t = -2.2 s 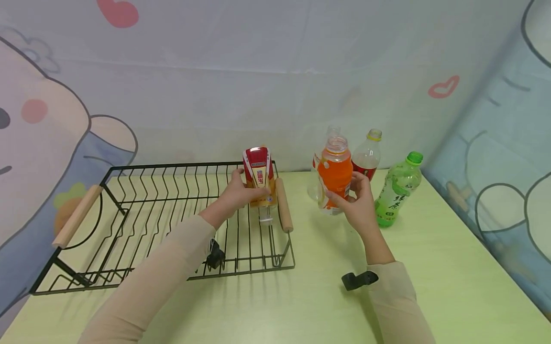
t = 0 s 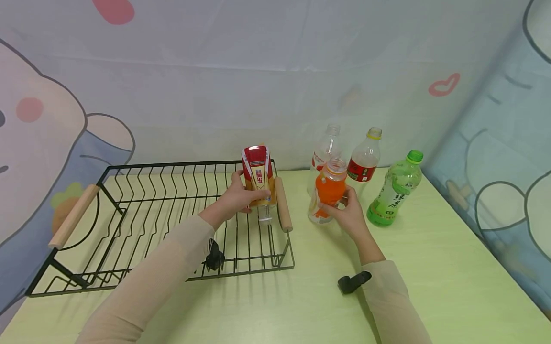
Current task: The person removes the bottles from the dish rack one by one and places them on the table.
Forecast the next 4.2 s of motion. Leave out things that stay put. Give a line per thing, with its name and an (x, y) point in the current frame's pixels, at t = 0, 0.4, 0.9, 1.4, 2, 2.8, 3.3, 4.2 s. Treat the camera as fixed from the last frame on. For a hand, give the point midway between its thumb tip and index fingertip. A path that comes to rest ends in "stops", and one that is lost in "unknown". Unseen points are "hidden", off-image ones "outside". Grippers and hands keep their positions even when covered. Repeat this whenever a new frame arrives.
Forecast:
red and yellow labeled tea bottle: (258, 181) (258, 181) (259, 180) (259, 180) (259, 180) (259, 178) (260, 176) (260, 167)
right hand: (325, 192) (324, 193) (325, 193) (324, 193) (324, 192) (325, 190) (328, 185) (338, 175)

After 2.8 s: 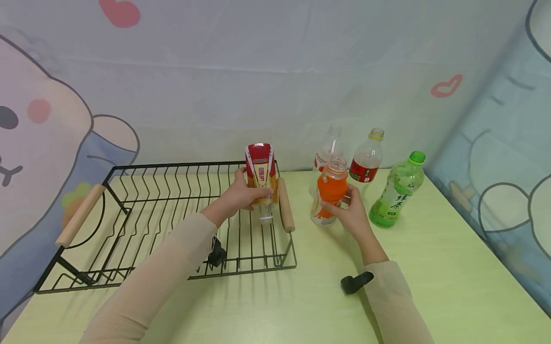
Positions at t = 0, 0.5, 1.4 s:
red and yellow labeled tea bottle: (262, 179) (262, 177) (262, 168)
right hand: (327, 191) (330, 185) (340, 175)

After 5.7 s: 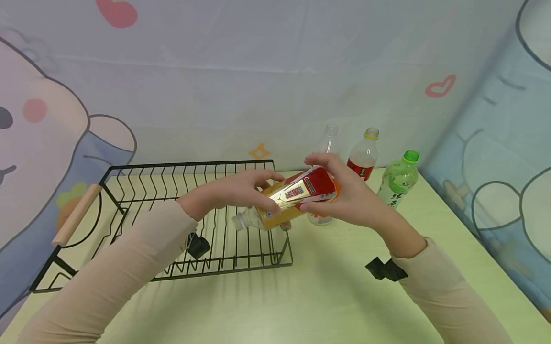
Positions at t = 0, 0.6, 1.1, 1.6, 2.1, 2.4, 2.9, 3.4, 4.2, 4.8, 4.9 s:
red and yellow labeled tea bottle: (289, 198) (287, 200) (286, 204) (286, 204) (286, 205) (286, 205) (287, 206) (295, 203) (329, 188) (351, 186) (353, 185)
left hand: (281, 193) (283, 194) (283, 195) (284, 195) (284, 197) (285, 200) (286, 200) (280, 190) (260, 191) (259, 211) (258, 213)
right hand: (301, 183) (294, 196) (291, 200) (290, 202) (290, 204) (290, 205) (292, 205) (299, 201) (334, 193) (353, 193) (355, 194)

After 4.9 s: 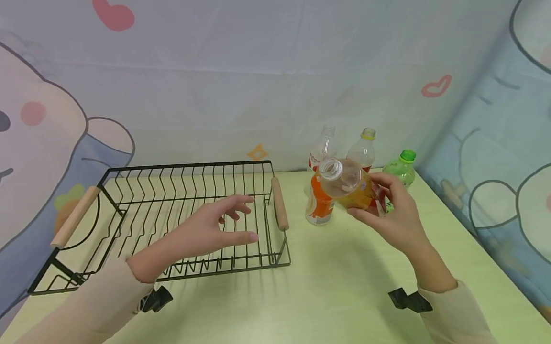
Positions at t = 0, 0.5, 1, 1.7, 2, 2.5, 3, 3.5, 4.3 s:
red and yellow labeled tea bottle: (350, 185) (365, 189) (372, 193) (375, 198) (372, 202) (366, 207) (364, 211) stops
left hand: (256, 214) (252, 230) (249, 243) (251, 250) (250, 250) (251, 250) stops
right hand: (353, 193) (365, 194) (370, 195) (368, 197) (364, 200) (360, 204) (358, 207) stops

